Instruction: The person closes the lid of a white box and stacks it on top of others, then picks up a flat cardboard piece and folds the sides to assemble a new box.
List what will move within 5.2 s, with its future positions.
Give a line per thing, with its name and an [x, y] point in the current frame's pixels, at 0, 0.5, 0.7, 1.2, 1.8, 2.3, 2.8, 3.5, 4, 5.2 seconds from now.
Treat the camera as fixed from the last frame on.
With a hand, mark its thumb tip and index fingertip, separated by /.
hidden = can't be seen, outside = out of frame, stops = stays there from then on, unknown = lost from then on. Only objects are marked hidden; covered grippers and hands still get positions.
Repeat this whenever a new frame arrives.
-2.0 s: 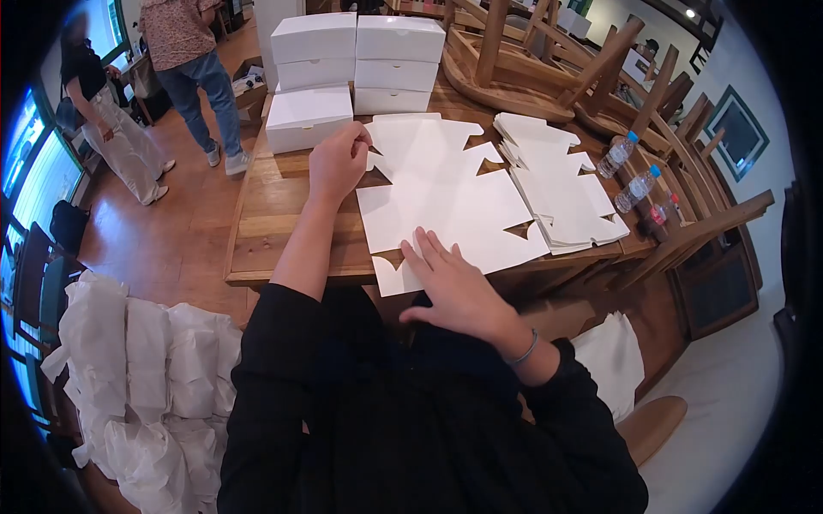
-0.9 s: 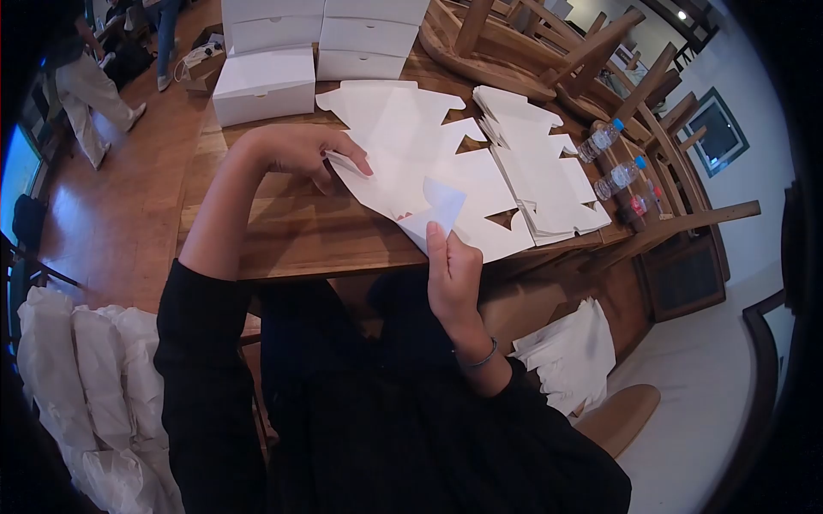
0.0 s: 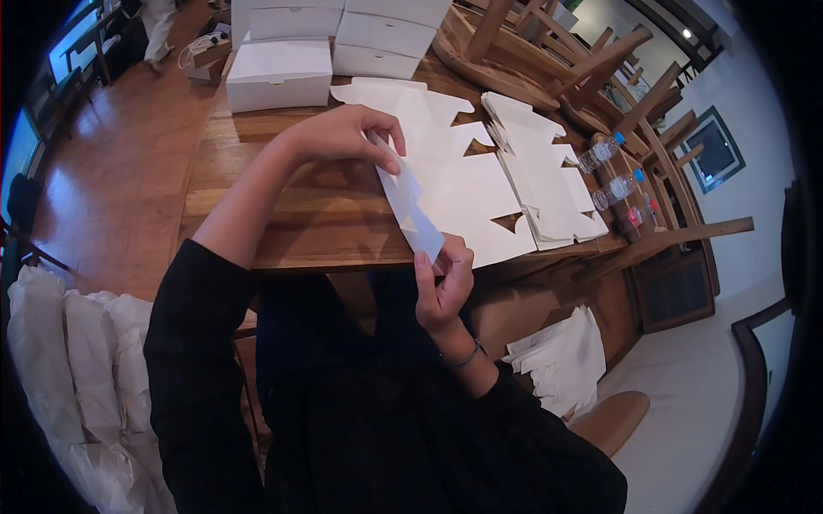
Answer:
white cardboard box blank: [435, 173] [439, 166] [440, 164] [443, 162] [443, 162] [443, 159] [439, 149] [431, 143] [431, 139] [435, 136]
left hand: [396, 175]/[396, 157] [400, 178]/[399, 156] [406, 174]/[416, 127] [416, 175]/[415, 139] [413, 173]/[416, 142] [400, 161]/[415, 152] [391, 168]/[407, 138] [366, 138]/[363, 122] [349, 116]/[355, 108] [388, 124]/[387, 118]
right hand: [420, 253]/[435, 239] [423, 224]/[431, 204] [422, 220]/[432, 209] [441, 206]/[451, 196] [437, 206]/[446, 199] [426, 189]/[428, 182] [414, 175]/[419, 175] [415, 176]/[418, 164] [416, 181]/[426, 159] [414, 181]/[424, 159]

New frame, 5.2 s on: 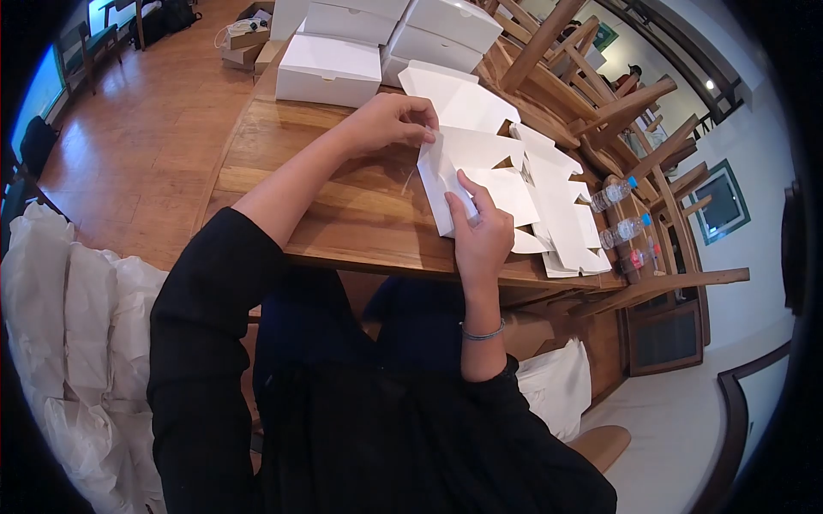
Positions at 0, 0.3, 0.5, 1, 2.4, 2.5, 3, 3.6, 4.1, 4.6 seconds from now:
left hand: [431, 138]/[430, 133] [438, 155]/[437, 148] [441, 161]/[439, 152] [438, 131]/[431, 127] [441, 146]/[436, 142] [441, 148]/[437, 143] [440, 144]/[436, 140] [443, 159]/[433, 147] [436, 174]/[440, 173] [443, 178]/[440, 177]
right hand: [448, 195]/[460, 176] [448, 195]/[461, 177] [447, 195]/[460, 176] [449, 196]/[462, 177] [446, 198]/[452, 194] [446, 199]/[453, 194] [447, 199]/[453, 201] [447, 197]/[456, 198] [446, 193]/[451, 193] [472, 191]/[503, 173]

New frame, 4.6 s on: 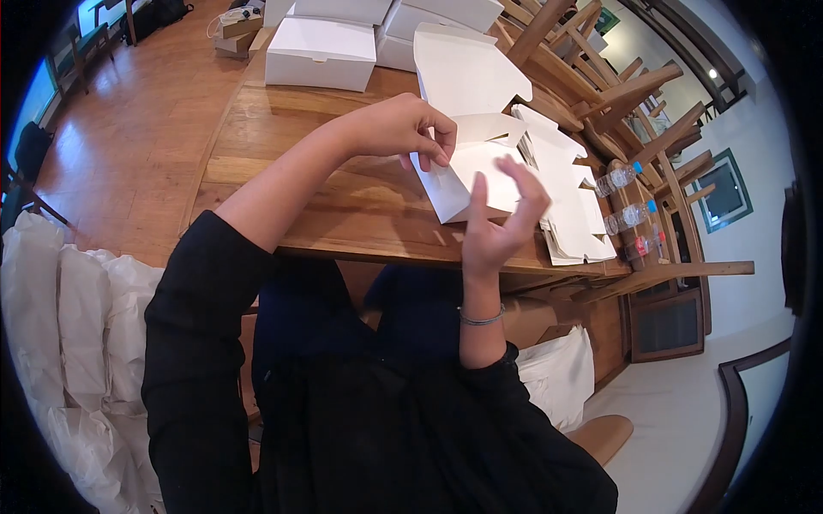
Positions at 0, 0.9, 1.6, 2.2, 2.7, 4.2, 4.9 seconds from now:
white cardboard box blank: [476, 146] [479, 150] [482, 160] [472, 165] [462, 169] [426, 164] [427, 163]
left hand: [444, 162]/[440, 160] [445, 153]/[438, 151] [432, 149]/[456, 141] [442, 171]/[447, 194] [477, 128]/[493, 124] [463, 71]/[453, 100] [472, 73]/[455, 100]
right hand: [475, 176]/[508, 156] [540, 190]/[566, 189] [550, 220]/[578, 193] [546, 217]/[560, 188] [536, 244]/[586, 197] [473, 270]/[482, 213] [477, 270]/[472, 217]

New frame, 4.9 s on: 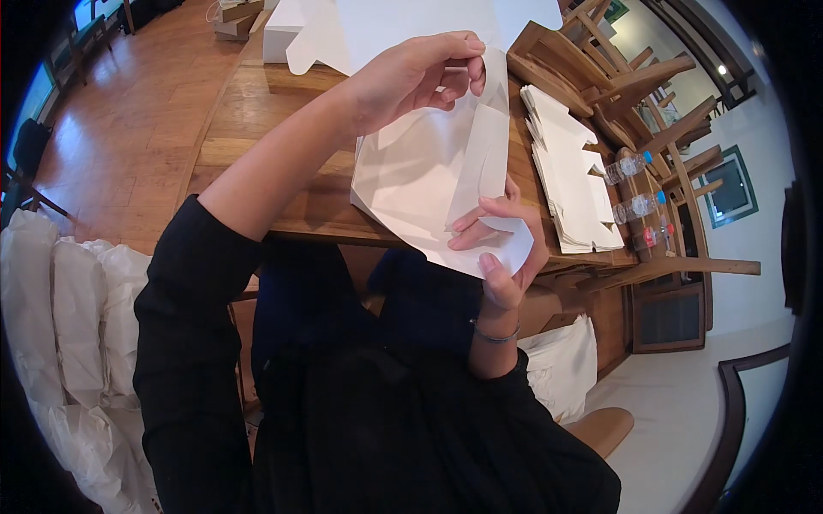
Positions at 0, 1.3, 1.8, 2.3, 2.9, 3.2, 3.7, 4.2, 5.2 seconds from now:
white cardboard box blank: [435, 141] [441, 161] [449, 164] [437, 163] [429, 100] [435, 86] [441, 98] [509, 129] [518, 139]
left hand: [484, 46]/[466, 74] [471, 143]/[453, 144] [459, 152]/[480, 131] [465, 166]/[471, 151] [475, 155]/[472, 145] [478, 154]/[474, 151] [495, 174]/[489, 167] [496, 200]/[496, 187] [502, 183]/[491, 175]
right hand: [487, 258]/[482, 201] [515, 201]/[514, 145] [528, 182]/[516, 158] [513, 170]/[506, 173] [506, 161]/[504, 168] [499, 155]/[499, 161] [508, 183]/[505, 176] [510, 198]/[526, 186] [541, 210]/[548, 188]

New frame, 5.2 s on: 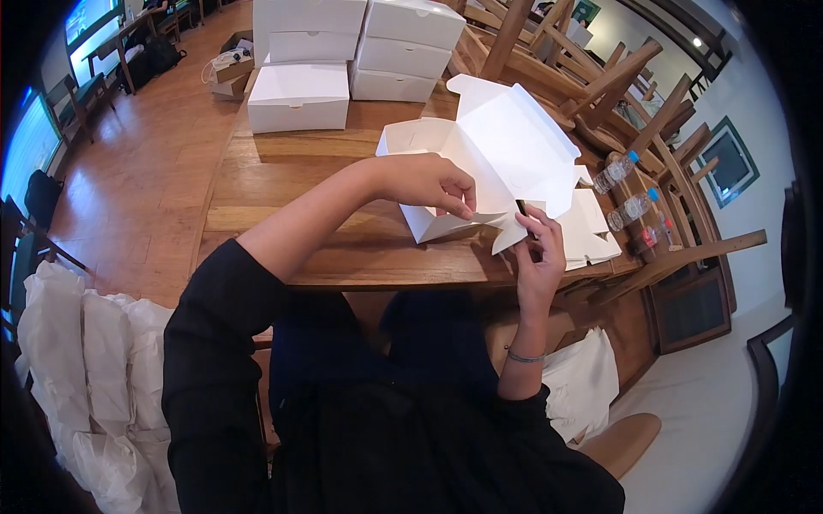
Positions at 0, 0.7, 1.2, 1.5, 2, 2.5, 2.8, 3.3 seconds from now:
white cardboard box blank: [482, 173] [481, 179] [481, 181] [481, 180] [482, 180] [480, 176] [477, 172] [452, 160]
left hand: [470, 219]/[462, 212] [469, 219]/[450, 220] [470, 217]/[444, 221] [469, 221]/[447, 222] [469, 227]/[443, 225] [474, 221]/[459, 218] [474, 154]/[457, 158] [406, 119]/[401, 117]
right hand: [518, 236]/[519, 215] [509, 220]/[512, 217] [505, 216]/[507, 211] [497, 216]/[501, 210] [490, 218]/[490, 211] [480, 221]/[476, 204] [482, 221]/[483, 198] [482, 219]/[491, 187]

